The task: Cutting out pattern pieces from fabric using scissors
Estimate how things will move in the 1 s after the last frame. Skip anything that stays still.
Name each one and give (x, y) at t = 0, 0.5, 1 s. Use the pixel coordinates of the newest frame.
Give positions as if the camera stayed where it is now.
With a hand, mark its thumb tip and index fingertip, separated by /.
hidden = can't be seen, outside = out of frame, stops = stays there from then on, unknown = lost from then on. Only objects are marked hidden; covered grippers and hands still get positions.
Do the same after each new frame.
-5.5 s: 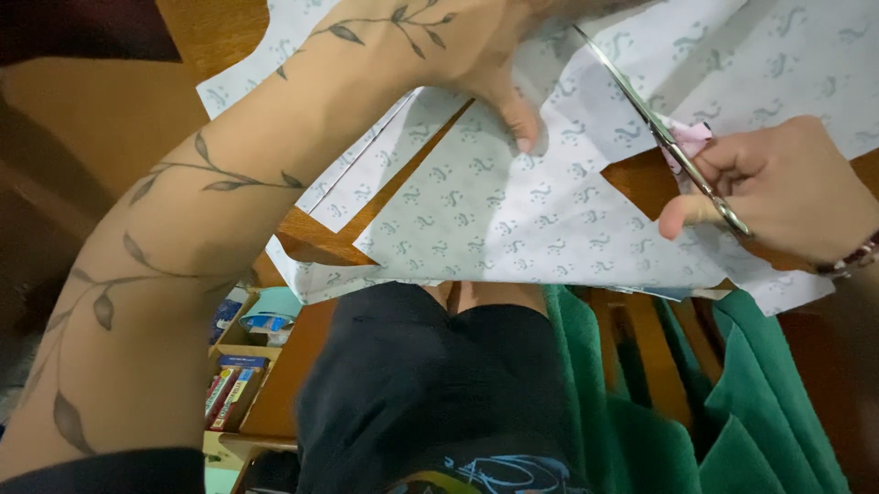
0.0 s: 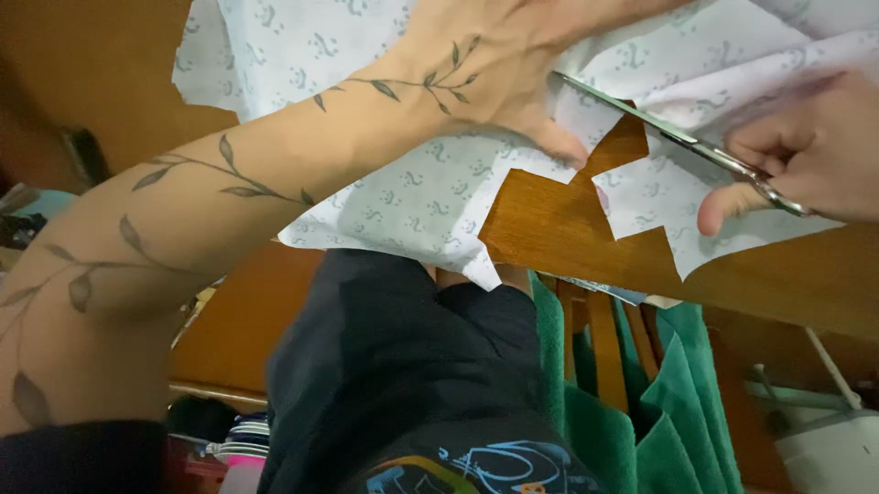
metal scissors: (700, 148) (698, 143) (683, 165)
right hand: (699, 230)/(797, 178) (695, 222)/(794, 175) (685, 244)/(721, 238)

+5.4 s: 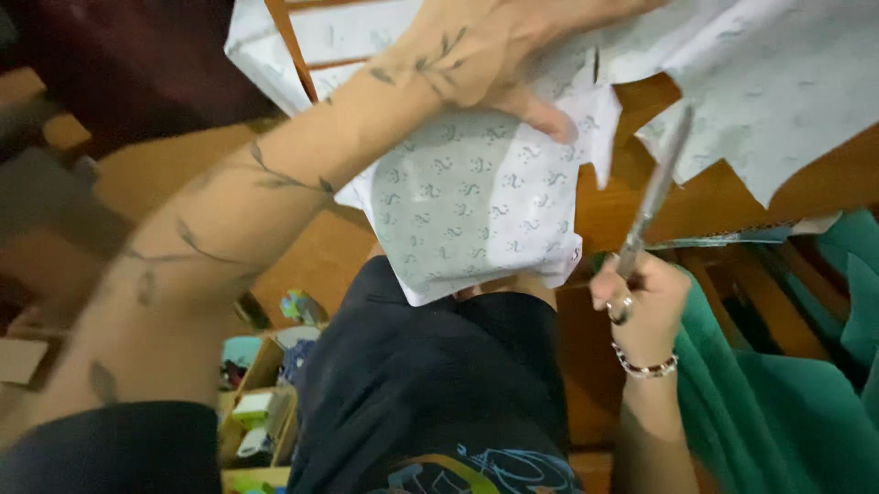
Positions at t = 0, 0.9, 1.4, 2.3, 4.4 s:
metal scissors: (648, 213) outside outside outside outside
right hand: (601, 275)/(600, 289) outside outside unknown

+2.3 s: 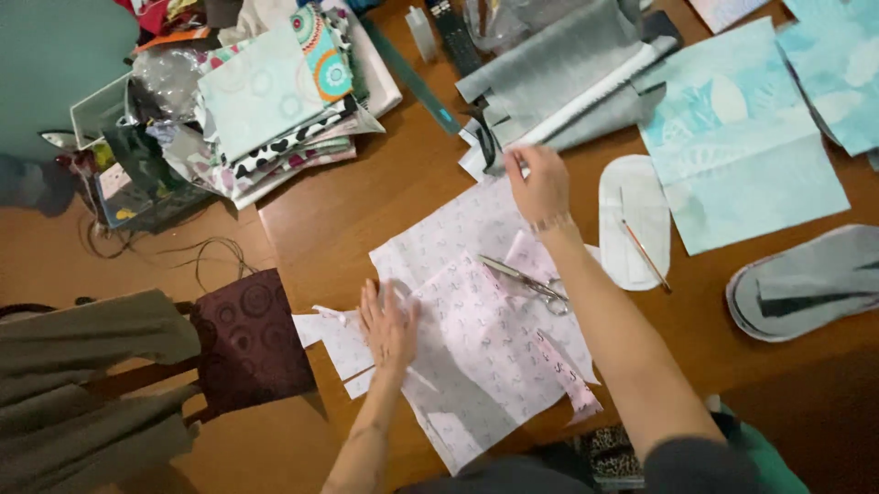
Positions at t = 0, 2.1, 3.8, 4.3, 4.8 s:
black remote control: (455, 37) outside (776, 343) (741, 318) (636, 241)
right hand: (507, 154)/(508, 158) (857, 396)/outside (753, 329)/(759, 331) (727, 303)/(726, 302) (609, 252)/(650, 244)

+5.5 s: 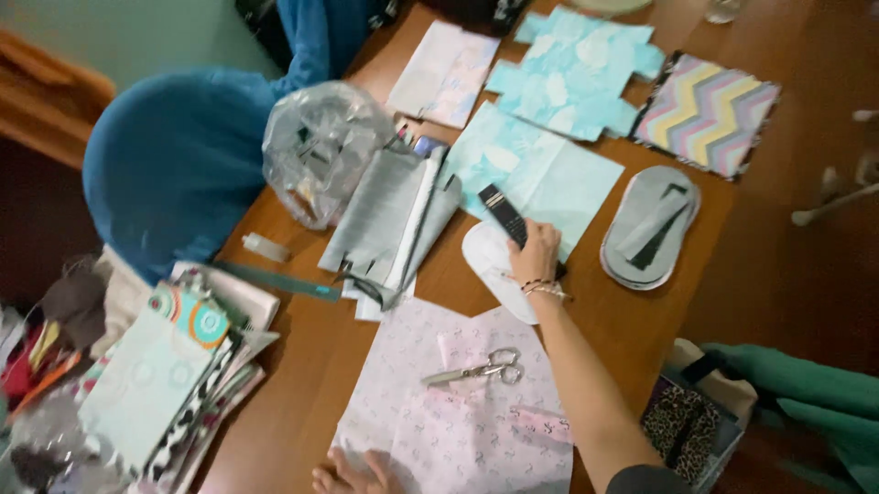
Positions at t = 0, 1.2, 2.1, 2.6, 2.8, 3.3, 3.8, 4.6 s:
metal scissors: (478, 370) (478, 370) (464, 372) (448, 377) (440, 378) outside outside outside
pink panda-print fabric piece: (474, 446) outside outside outside outside (402, 493) outside outside
left hand: (369, 451)/(330, 450) outside outside/(384, 472) outside outside outside outside outside
right hand: (510, 241)/(525, 220) (517, 483)/(514, 465) (506, 379)/(506, 379) (480, 397)/(479, 395) (476, 396)/(475, 395) outside outside outside

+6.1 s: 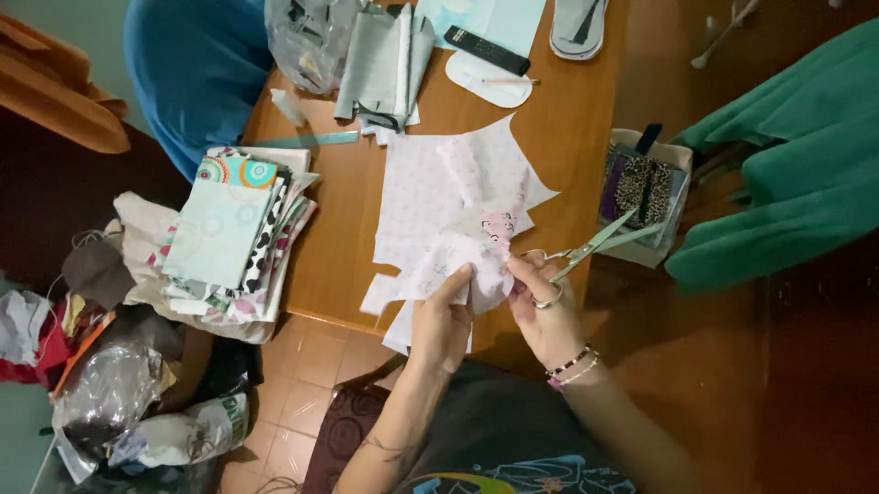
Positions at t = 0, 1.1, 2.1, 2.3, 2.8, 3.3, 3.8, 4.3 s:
metal scissors: (580, 254) (477, 224) (444, 339) (436, 329) (439, 323) stops
pink panda-print fabric piece: (467, 261) (319, 235) (322, 202) (311, 199) (322, 195) (317, 188) (328, 188) (326, 184)
left hand: (469, 265)/(454, 248) (365, 287)/(353, 234) (322, 282)/(333, 215) (316, 281)/(325, 235) (318, 279)/(334, 194) (320, 277)/(326, 255) (325, 276)/(343, 223) (319, 276)/(336, 246)
right hand: (503, 259)/(528, 268) (410, 246)/(425, 259) (418, 435)/(474, 368) (411, 432)/(473, 369) (416, 431)/(479, 363) (418, 423)/(481, 358) (420, 410)/(478, 358) (421, 401)/(480, 358)

